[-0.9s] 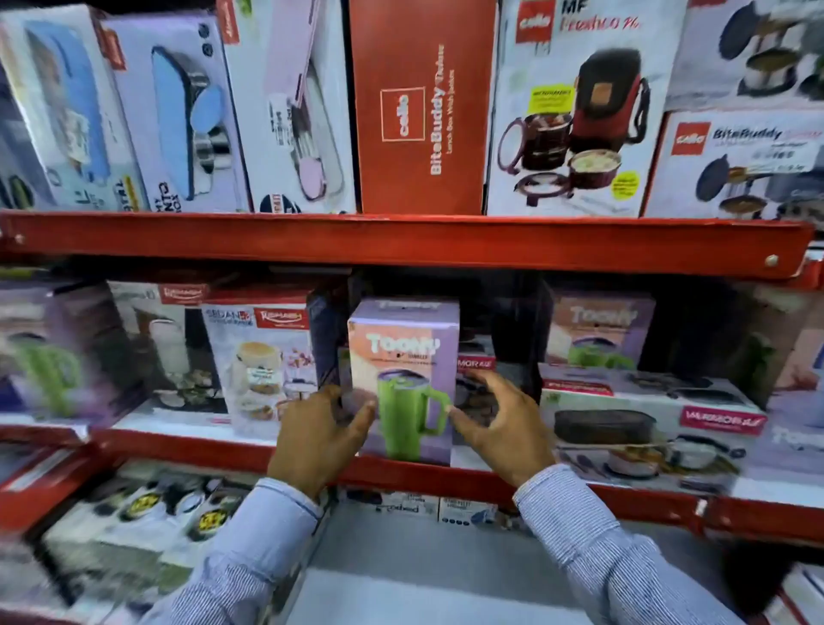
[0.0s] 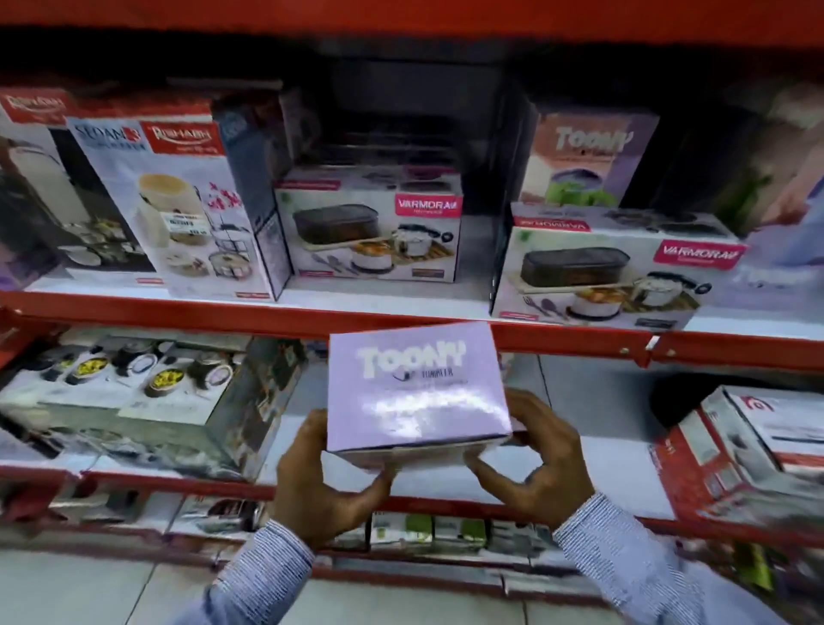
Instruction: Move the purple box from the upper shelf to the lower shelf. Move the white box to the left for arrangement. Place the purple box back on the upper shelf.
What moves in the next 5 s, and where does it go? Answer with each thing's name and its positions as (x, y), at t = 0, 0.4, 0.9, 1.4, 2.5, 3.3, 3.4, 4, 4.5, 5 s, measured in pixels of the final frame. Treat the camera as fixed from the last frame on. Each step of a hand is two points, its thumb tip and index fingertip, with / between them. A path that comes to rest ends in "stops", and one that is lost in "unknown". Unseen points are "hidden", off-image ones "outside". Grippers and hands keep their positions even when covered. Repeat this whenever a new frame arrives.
purple Toony tumbler box: (416, 394) (446, 430) (444, 436) (444, 436) (444, 436) (446, 430) (448, 429) (595, 281) (595, 228) (588, 232)
white Varmora lunch box carton: (609, 271) (609, 271) (609, 271) (611, 265) (362, 257) stops
left hand: (387, 465)/(355, 419) (420, 462)/(406, 423) (404, 376)/(407, 351) (547, 282)/(513, 244) (300, 287)/(253, 245) (422, 463)/(407, 410) (422, 462)/(412, 412) (560, 330)/(514, 269) (581, 239)/(552, 202) (582, 240)/(545, 208)
right hand: (470, 453)/(482, 393) (475, 466)/(483, 427) (558, 394)/(563, 369) (667, 284)/(695, 268) (437, 297)/(461, 254) (471, 475)/(475, 422) (475, 472)/(475, 422) (650, 344)/(659, 293) (643, 242)/(650, 209) (633, 250)/(637, 220)

